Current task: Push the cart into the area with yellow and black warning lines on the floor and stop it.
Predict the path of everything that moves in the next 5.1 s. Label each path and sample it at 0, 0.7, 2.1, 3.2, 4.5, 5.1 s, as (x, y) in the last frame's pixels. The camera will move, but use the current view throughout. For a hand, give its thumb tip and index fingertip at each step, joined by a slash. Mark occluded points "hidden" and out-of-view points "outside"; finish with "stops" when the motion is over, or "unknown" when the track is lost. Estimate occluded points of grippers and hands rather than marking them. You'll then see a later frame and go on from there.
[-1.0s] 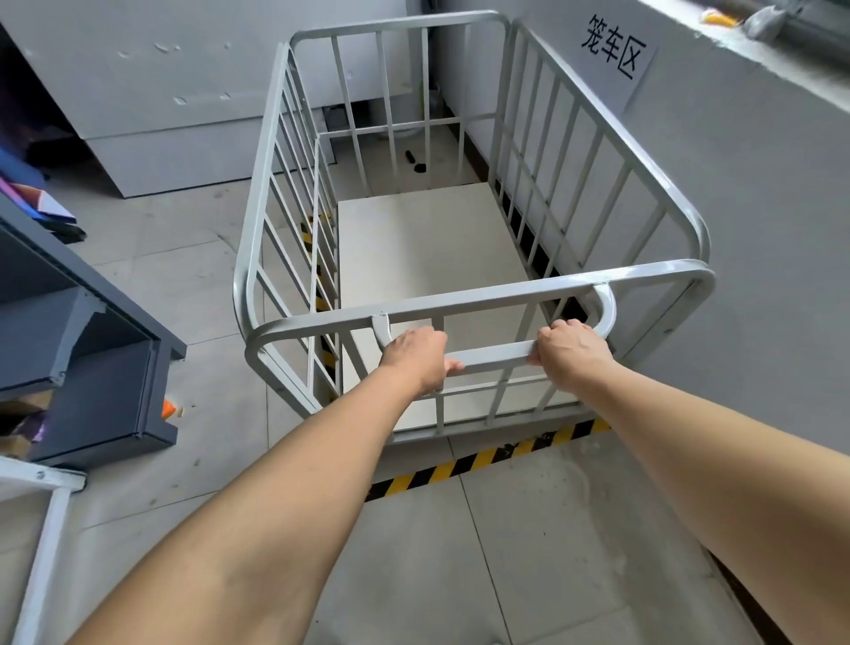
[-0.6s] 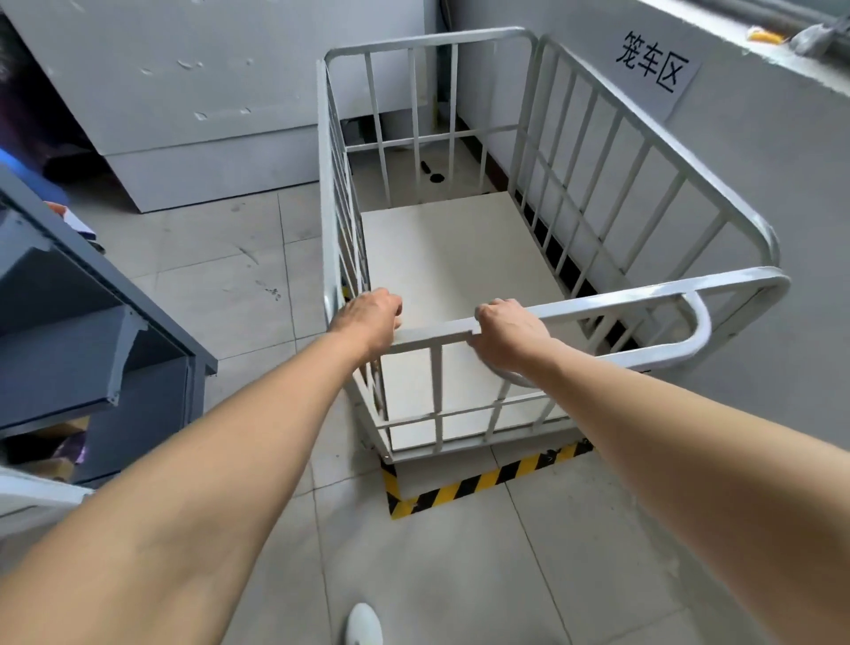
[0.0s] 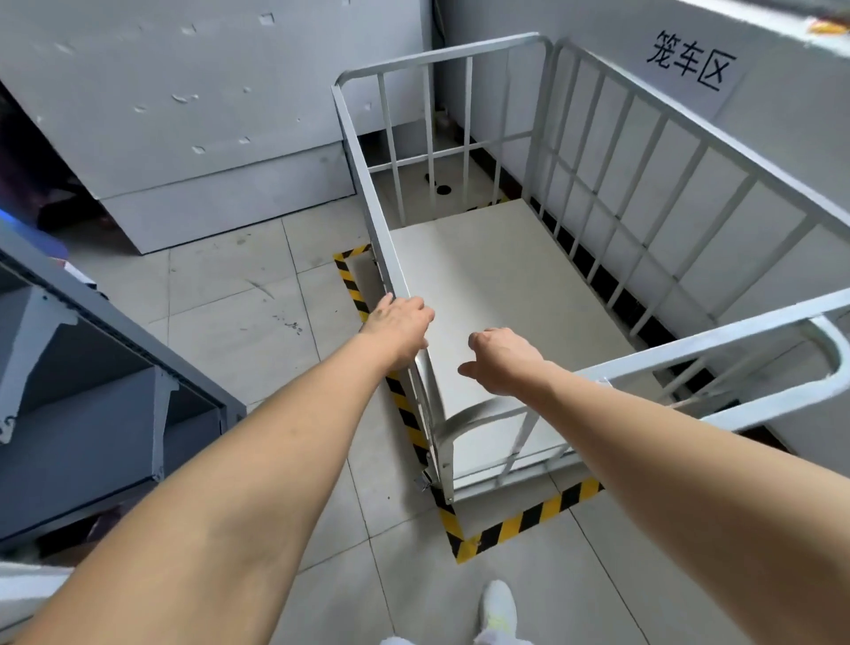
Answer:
white metal cage cart: (511, 273) (447, 253) (463, 254) (451, 264) (445, 260) (444, 254)
left hand: (427, 336)/(426, 314) (397, 294)/(405, 269) (447, 300)/(441, 274) (436, 321)/(432, 289) (428, 297)/(423, 271) (431, 303)/(425, 275)
right hand: (460, 360)/(475, 344) (412, 341)/(427, 333) (470, 358)/(486, 351) (467, 406)/(474, 392) (450, 351)/(465, 348) (454, 361)/(467, 362)

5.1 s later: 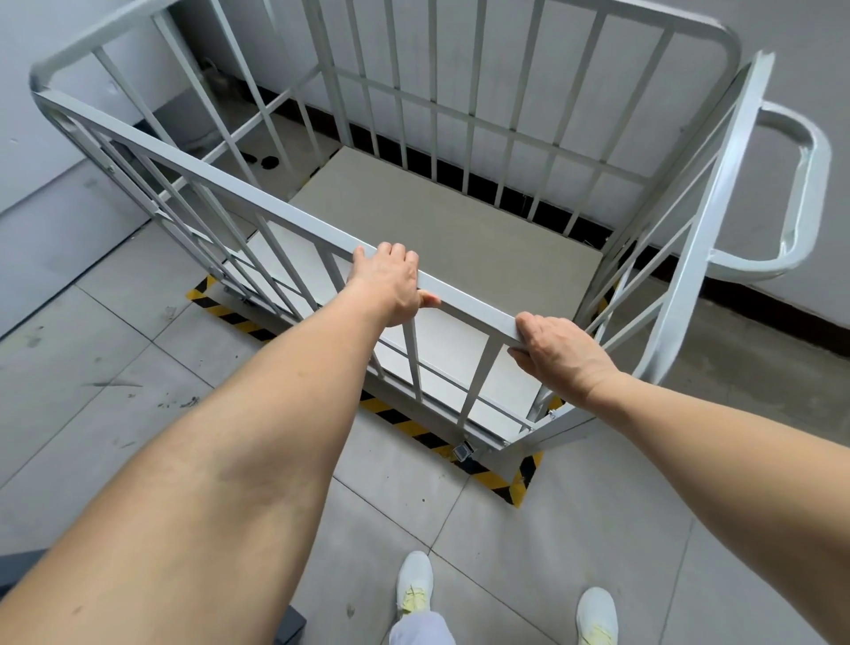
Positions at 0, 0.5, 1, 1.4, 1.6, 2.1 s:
white metal cage cart: (425, 226) (437, 227) (466, 221) (539, 224) (552, 238) (567, 238)
left hand: (440, 293)/(402, 263) (448, 282)/(410, 255) (566, 303)/(550, 274) (690, 342)/(651, 332) (683, 350)/(648, 344) (667, 351)/(662, 357)
right hand: (511, 344)/(524, 336) (519, 330)/(531, 317) (592, 307)/(590, 295) (741, 309)/(733, 282) (727, 325)/(720, 298) (709, 310)/(698, 280)

